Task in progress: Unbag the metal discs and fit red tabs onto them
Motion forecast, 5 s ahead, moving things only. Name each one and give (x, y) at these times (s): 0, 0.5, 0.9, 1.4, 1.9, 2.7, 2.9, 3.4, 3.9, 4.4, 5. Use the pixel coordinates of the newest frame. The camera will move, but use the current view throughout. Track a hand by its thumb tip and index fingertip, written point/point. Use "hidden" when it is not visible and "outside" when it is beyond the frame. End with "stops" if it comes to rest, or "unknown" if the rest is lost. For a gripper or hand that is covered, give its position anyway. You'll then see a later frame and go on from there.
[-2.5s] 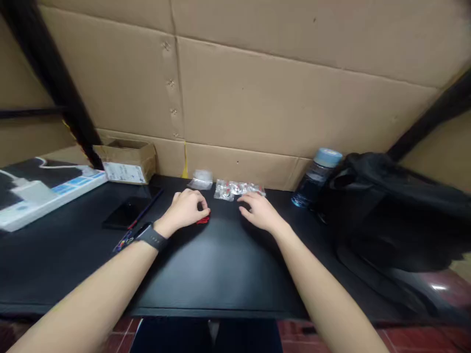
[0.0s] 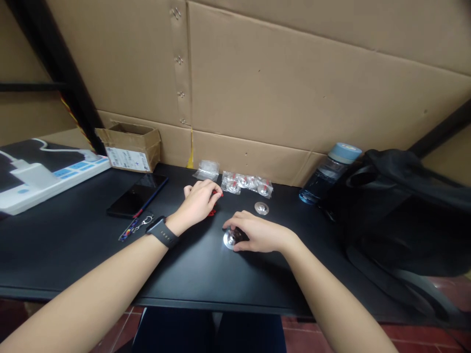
shiny metal disc: (230, 238) (234, 239) (234, 213) (238, 201) (235, 202) (236, 202) (236, 202) (234, 199) (239, 203) (241, 205) (235, 206)
small red tab: (222, 195) (221, 195) (222, 195) (232, 201) (235, 203) (229, 201) (227, 201) (224, 197) (229, 202) (232, 205) (238, 206)
left hand: (220, 192)/(220, 196) (220, 192)/(220, 197) (221, 194)/(221, 198) (233, 200)/(232, 200) (232, 201)/(234, 202) (231, 201)/(233, 203) (231, 201)/(233, 202) (229, 197)/(230, 198) (233, 203)/(234, 203) (235, 218)/(241, 193) (234, 218)/(234, 203)
right hand: (234, 250)/(224, 231) (246, 250)/(224, 236) (240, 225)/(229, 200) (236, 215)/(244, 183) (233, 217)/(241, 186) (235, 214)/(234, 192) (234, 214)/(235, 192) (241, 202)/(245, 189) (240, 207)/(244, 191) (243, 208)/(244, 191) (246, 207)/(246, 189)

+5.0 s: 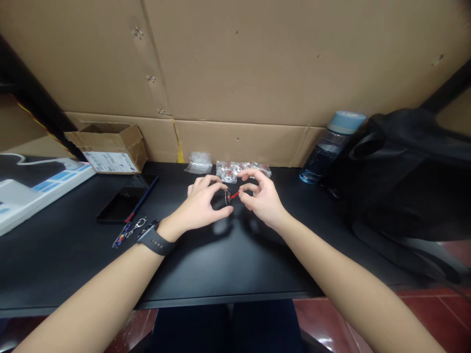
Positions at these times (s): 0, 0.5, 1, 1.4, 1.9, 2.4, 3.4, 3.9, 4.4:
shiny metal disc: (227, 197) (239, 204) stops
shiny metal disc: hidden hidden (260, 194) (260, 193) (255, 184) (232, 189) (233, 187) (232, 188) (229, 190)
small red tab: hidden hidden (210, 197) (212, 196) (219, 191) (225, 190) stops
left hand: (231, 209)/(230, 193) (203, 190)/(204, 189) (208, 195)/(207, 197) (207, 193)/(207, 197) (217, 190)/(216, 192) (222, 189)/(222, 192) (225, 189)/(225, 188) (227, 191)/(228, 191) (227, 191)/(227, 191)
right hand: (241, 196)/(239, 177) (247, 199)/(232, 189) (268, 202)/(257, 187) (265, 201)/(255, 193) (256, 192)/(249, 181) (235, 203)/(232, 180) (234, 202)/(234, 179) (231, 203)/(233, 180) (229, 205)/(231, 182)

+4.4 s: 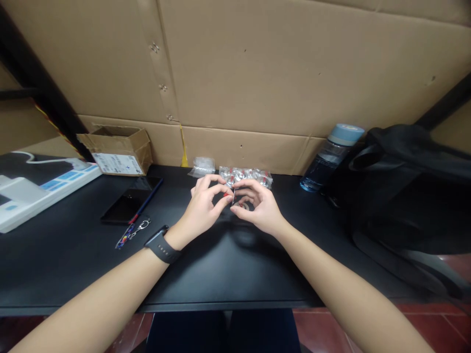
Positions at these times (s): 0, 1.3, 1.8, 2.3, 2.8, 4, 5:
shiny metal disc: (240, 211) (240, 211) (240, 211) hidden hidden (244, 212) (251, 216)
shiny metal disc: (233, 196) (231, 203) (229, 207) (233, 215) (230, 228) (233, 230) (232, 213)
small red tab: (227, 195) (233, 202) (235, 205) (235, 210) (233, 223) (233, 227) (231, 209)
left hand: (231, 196)/(231, 197) (229, 192)/(229, 190) (234, 211)/(235, 204) (224, 197)/(225, 194) (205, 186)/(206, 178) (238, 232)/(236, 230) (232, 208)/(230, 211)
right hand: (233, 210)/(236, 188) (241, 202)/(233, 191) (241, 202)/(232, 197) (242, 208)/(230, 198) (238, 222)/(223, 212) (246, 210)/(241, 211) (256, 211)/(253, 215)

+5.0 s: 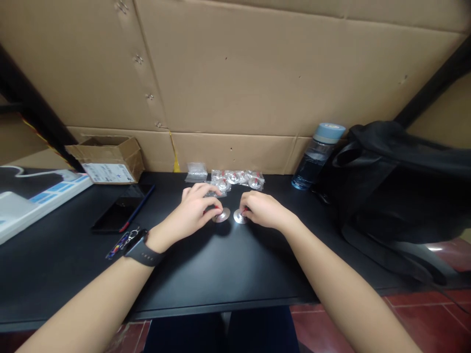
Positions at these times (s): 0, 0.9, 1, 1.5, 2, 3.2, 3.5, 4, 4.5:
shiny metal disc: (240, 217) (223, 198) (223, 198) (224, 199) (224, 202) (241, 208) (235, 209) (231, 208) (230, 205)
shiny metal disc: (222, 215) (220, 198) (220, 198) (222, 199) (223, 202) (239, 208) (234, 209) (230, 208) (228, 205)
small red tab: (241, 212) (230, 197) (230, 196) (230, 198) (230, 200) (238, 207) (231, 209) (227, 208) (226, 205)
small clear plastic bag: (219, 194) hidden hidden hidden (211, 190) (223, 202) stops
left hand: (221, 209)/(219, 213) (219, 195)/(220, 196) (219, 195)/(219, 196) (211, 189)/(212, 191) (218, 202)/(219, 199) (227, 228)/(234, 221) (229, 229)/(235, 224) stops
right hand: (246, 212)/(244, 215) (224, 199)/(228, 198) (224, 199)/(227, 193) (226, 206)/(222, 186) (229, 211)/(218, 197) (241, 220)/(231, 205) (235, 219)/(227, 203) (235, 215)/(224, 206) (231, 210)/(225, 199)

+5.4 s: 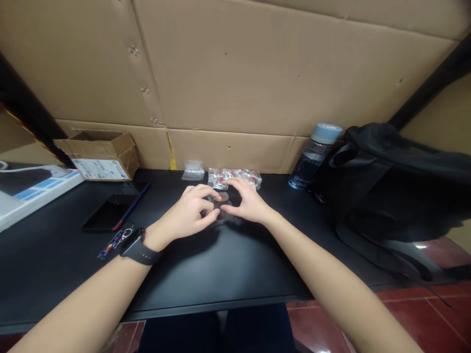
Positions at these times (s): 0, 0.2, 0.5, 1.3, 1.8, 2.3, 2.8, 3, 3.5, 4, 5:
shiny metal disc: (222, 198) (220, 197) (221, 200) (222, 207) (223, 208) (224, 204) (224, 203) (229, 197) hidden hidden hidden
shiny metal disc: (221, 199) (220, 198) (221, 201) (220, 207) (222, 208) (222, 205) (223, 203) (228, 198) hidden hidden hidden
small red tab: (223, 197) (222, 197) (221, 199) (224, 207) (225, 205) (225, 203) (225, 202) (232, 197) hidden hidden hidden
small clear plastic bag: (222, 208) (221, 209) (221, 211) (221, 207) (222, 208) (223, 205) (221, 203) (227, 198) (244, 180) hidden hidden
left hand: (218, 212)/(210, 221) (203, 204)/(212, 199) (214, 209)/(219, 205) (212, 205)/(214, 203) (218, 221)/(221, 206) (212, 209)/(218, 196) (211, 206)/(211, 186) (208, 202)/(210, 186) (209, 202)/(210, 186) (186, 199)/(190, 201) (182, 209)/(181, 212)
right hand: (226, 203)/(222, 185) (240, 198)/(232, 195) (228, 209)/(226, 206) (234, 204)/(224, 197) (232, 206)/(224, 199) (229, 207)/(229, 205) (231, 203)/(233, 200) (239, 193)/(239, 194) (247, 179)/(249, 180) (252, 208)/(248, 196) (246, 205)/(244, 196)

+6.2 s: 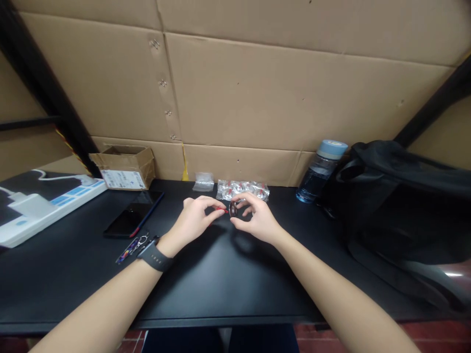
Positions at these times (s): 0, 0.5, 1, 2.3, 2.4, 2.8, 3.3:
shiny metal disc: (232, 209) (229, 211) (229, 210) (230, 210) (230, 210) (227, 216) (235, 225)
small red tab: (224, 210) (223, 209) (223, 209) (223, 210) (224, 209) (224, 218) (239, 223)
left hand: (225, 211)/(226, 211) (227, 209)/(229, 212) (226, 209)/(227, 210) (226, 211)/(227, 212) (225, 209)/(226, 207) (231, 227)/(231, 213) (217, 218)/(219, 210)
right hand: (234, 221)/(232, 202) (231, 222)/(230, 204) (227, 222)/(233, 200) (230, 215)/(230, 215) (231, 214)/(231, 215) (234, 219)/(230, 219) (241, 223)/(244, 224)

